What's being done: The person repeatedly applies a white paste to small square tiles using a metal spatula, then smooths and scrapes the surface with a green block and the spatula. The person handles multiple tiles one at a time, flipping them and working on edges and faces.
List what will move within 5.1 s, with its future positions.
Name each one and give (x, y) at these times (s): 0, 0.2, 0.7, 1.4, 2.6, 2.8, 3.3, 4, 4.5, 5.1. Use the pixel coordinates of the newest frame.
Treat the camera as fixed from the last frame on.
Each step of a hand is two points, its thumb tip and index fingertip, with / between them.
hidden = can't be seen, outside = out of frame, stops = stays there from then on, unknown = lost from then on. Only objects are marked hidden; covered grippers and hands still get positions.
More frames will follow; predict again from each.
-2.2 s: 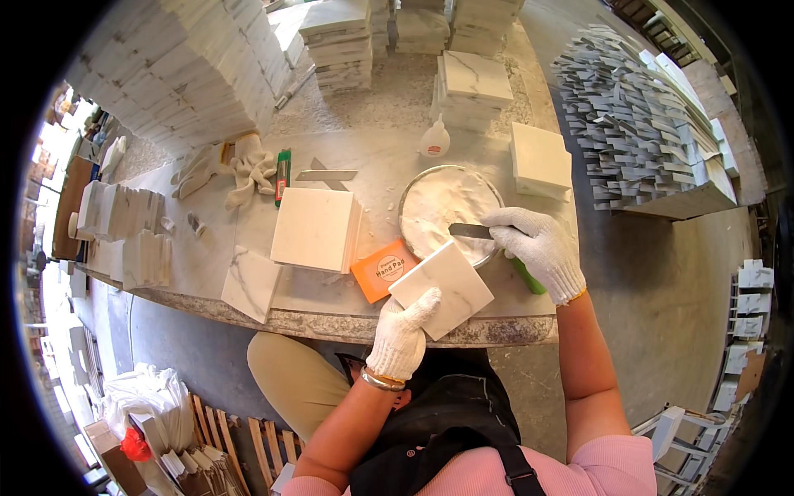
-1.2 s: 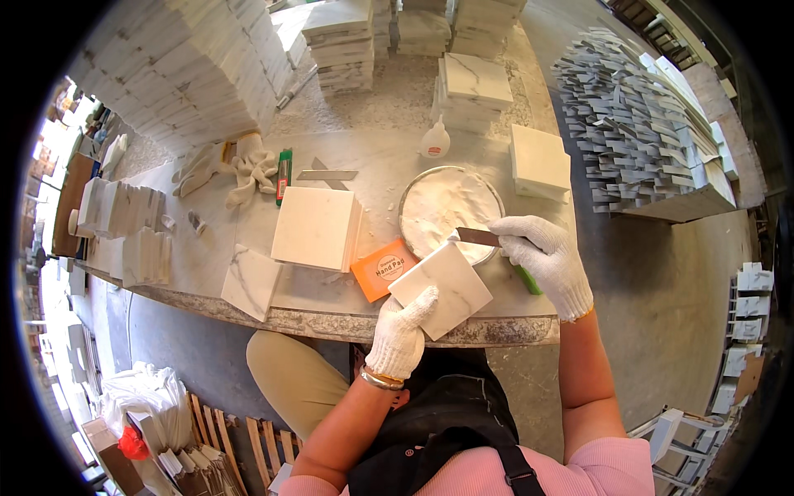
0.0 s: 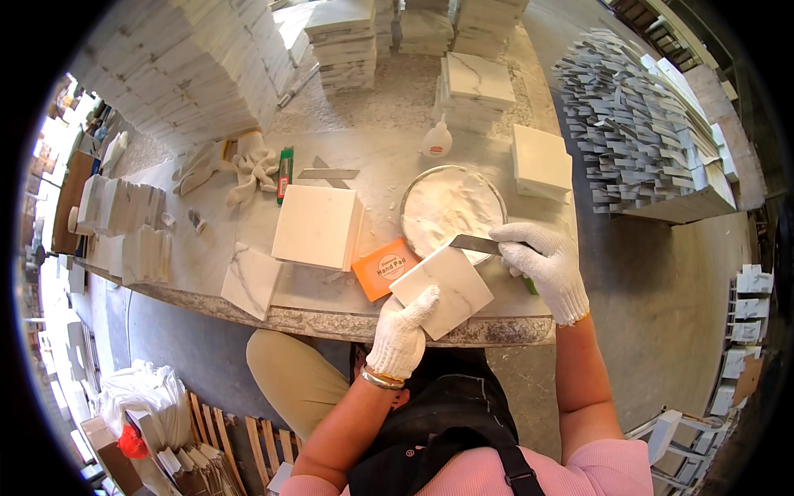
flat metal spatula blade: (476, 244) (486, 247) (500, 221) stops
small white glue bottle with red label: (437, 140) (437, 140) (437, 140) (482, 167) (500, 254) (500, 253) (500, 252) (446, 139) (436, 142) (436, 142)
right hand: (511, 246)/(497, 236) (518, 247)/(505, 237) (502, 185)/(504, 171) (484, 179)/(480, 162) (503, 270)/(498, 235) (503, 270)/(498, 238) (504, 269)/(499, 234) (447, 148)/(452, 135) (490, 166)/(494, 146) (520, 219)/(516, 209)

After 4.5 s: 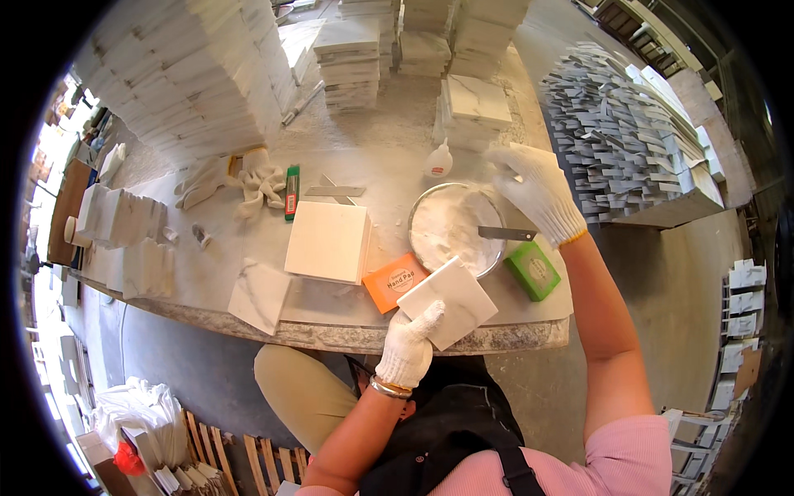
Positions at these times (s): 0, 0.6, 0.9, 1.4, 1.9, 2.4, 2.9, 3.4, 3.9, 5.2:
flat metal spatula blade: (506, 233) (504, 229) (495, 237) (486, 251) (484, 254) (494, 232) (496, 240) stops
small white glue bottle with red label: (438, 161) (438, 161) (438, 161) (438, 161) (438, 161) (438, 161) (438, 161) (473, 162) (506, 257) hidden
right hand: (491, 182)/(493, 164) (519, 232)/(515, 222) (512, 236)/(504, 230) (511, 251)/(501, 240) (510, 256)/(502, 242) (518, 236)/(512, 225) (483, 181)/(484, 158) (476, 177)/(468, 162) (512, 273)/(505, 248) unknown

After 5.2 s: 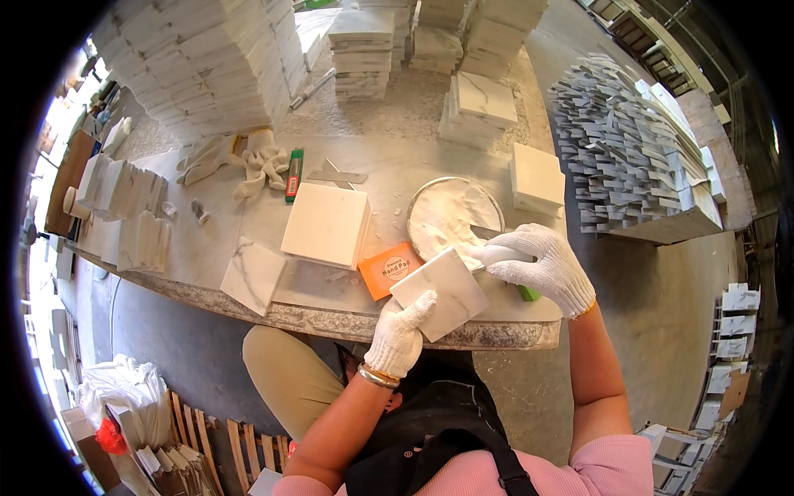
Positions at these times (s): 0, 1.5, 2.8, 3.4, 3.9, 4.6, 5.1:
square white marble tile: (440, 294) (440, 295) (442, 313) (535, 304) (542, 300) stops
flat metal spatula blade: (488, 233) (488, 233) (553, 288) (611, 336) (606, 327) (597, 311) (597, 308)
left hand: (428, 294)/(431, 275) (429, 296)/(433, 277) (449, 304)/(444, 284) (545, 298)/(536, 291) (548, 300)/(553, 262) (524, 323)/(547, 275) (526, 323)/(548, 275)

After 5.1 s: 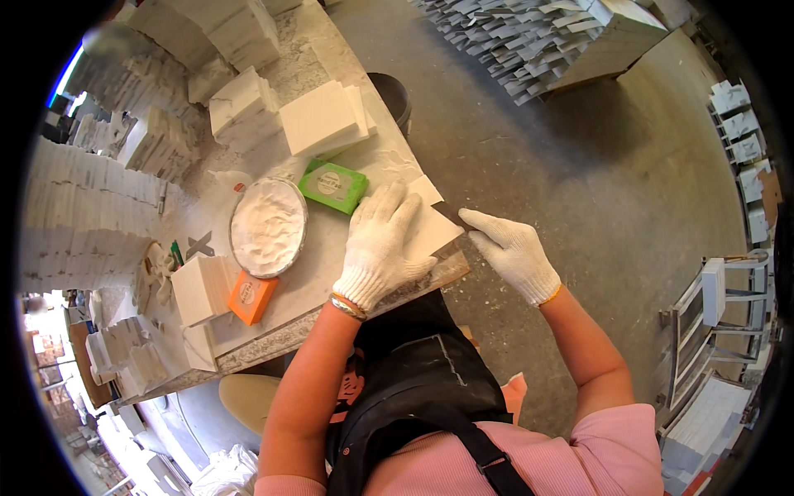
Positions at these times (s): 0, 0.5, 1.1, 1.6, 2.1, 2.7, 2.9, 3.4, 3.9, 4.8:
square white marble tile: (422, 222) (422, 221) (419, 220) (419, 220) (419, 221) (421, 224) (420, 217) (413, 213) (377, 236) (385, 235)
flat metal spatula blade: (450, 213) (454, 217) (431, 227) (444, 224) (444, 214) (434, 241) (491, 218) (442, 250) (424, 249) (387, 247)
right hand: (473, 234)/(466, 214) (476, 237)/(468, 216) (453, 241)/(443, 220) (470, 229)/(457, 215) (467, 227)/(457, 212) (462, 252)/(450, 233) (500, 244)/(495, 220) (454, 263)/(449, 254) (421, 280)/(418, 266) (423, 230)/(397, 225)

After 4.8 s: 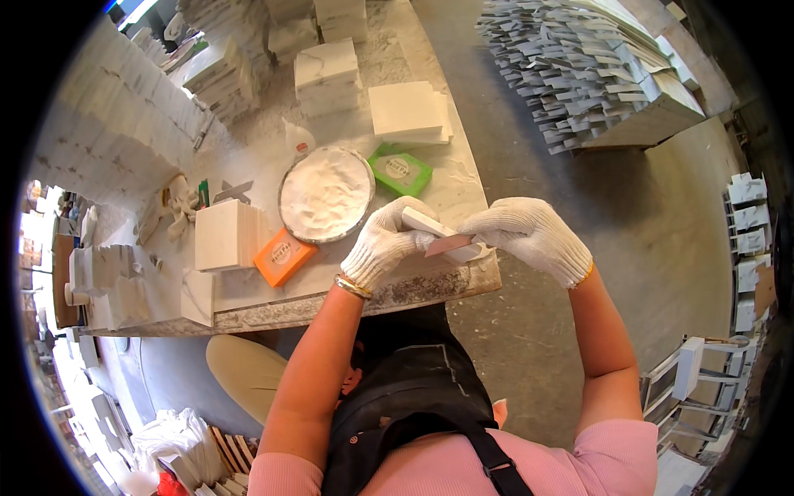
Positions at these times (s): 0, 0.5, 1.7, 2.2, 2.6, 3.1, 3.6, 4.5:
square white marble tile: (440, 234) (441, 234) (444, 236) (443, 235) (444, 237) (446, 235) (441, 236) (434, 268)
flat metal spatula blade: (449, 244) (447, 246) (477, 230) (474, 223) (479, 236) (496, 230) (452, 233) (479, 257)
left hand: (437, 242)/(432, 218) (433, 241)/(432, 220) (439, 245)/(434, 221) (441, 246)/(433, 221) (440, 246)/(432, 223) (440, 246)/(433, 220) (443, 246)/(435, 223) (427, 282)/(436, 247)
right hand: (484, 238)/(464, 227) (482, 242)/(465, 229) (496, 265)/(494, 237) (486, 257)/(483, 228) (496, 269)/(493, 242) (508, 268)/(506, 235) (468, 266)/(464, 237) (506, 273)/(495, 258)

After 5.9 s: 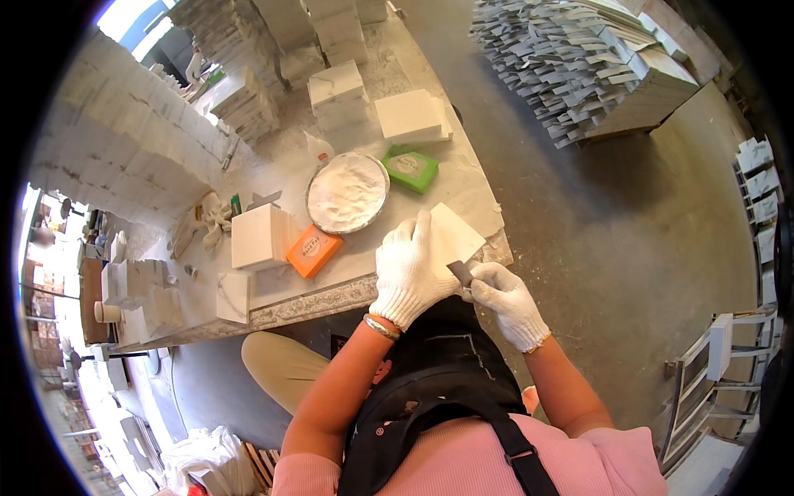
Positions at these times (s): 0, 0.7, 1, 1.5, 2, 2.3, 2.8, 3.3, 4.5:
square white marble tile: (444, 246) (411, 270) (363, 271) (368, 275) (433, 292) (390, 290) (318, 247) (315, 236) (459, 238)
flat metal spatula blade: (460, 273) (427, 264) (445, 222) (413, 220) (425, 228) (448, 220) (377, 198) (348, 195) (526, 229)
left hand: (458, 273)/(423, 212) (398, 279)/(408, 268) (350, 277)/(362, 265) (346, 281)/(362, 262) (407, 295)/(427, 272) (369, 292)/(385, 272) (307, 253)/(316, 244) (307, 239)/(316, 230) (454, 233)/(456, 231)
right hand: (476, 282)/(469, 280) (447, 267)/(444, 268) (460, 238)/(452, 240) (433, 237)/(429, 224) (453, 265)/(452, 223) (474, 240)/(466, 221) (397, 194)/(391, 190) (371, 193)/(364, 188) (545, 241)/(540, 242)

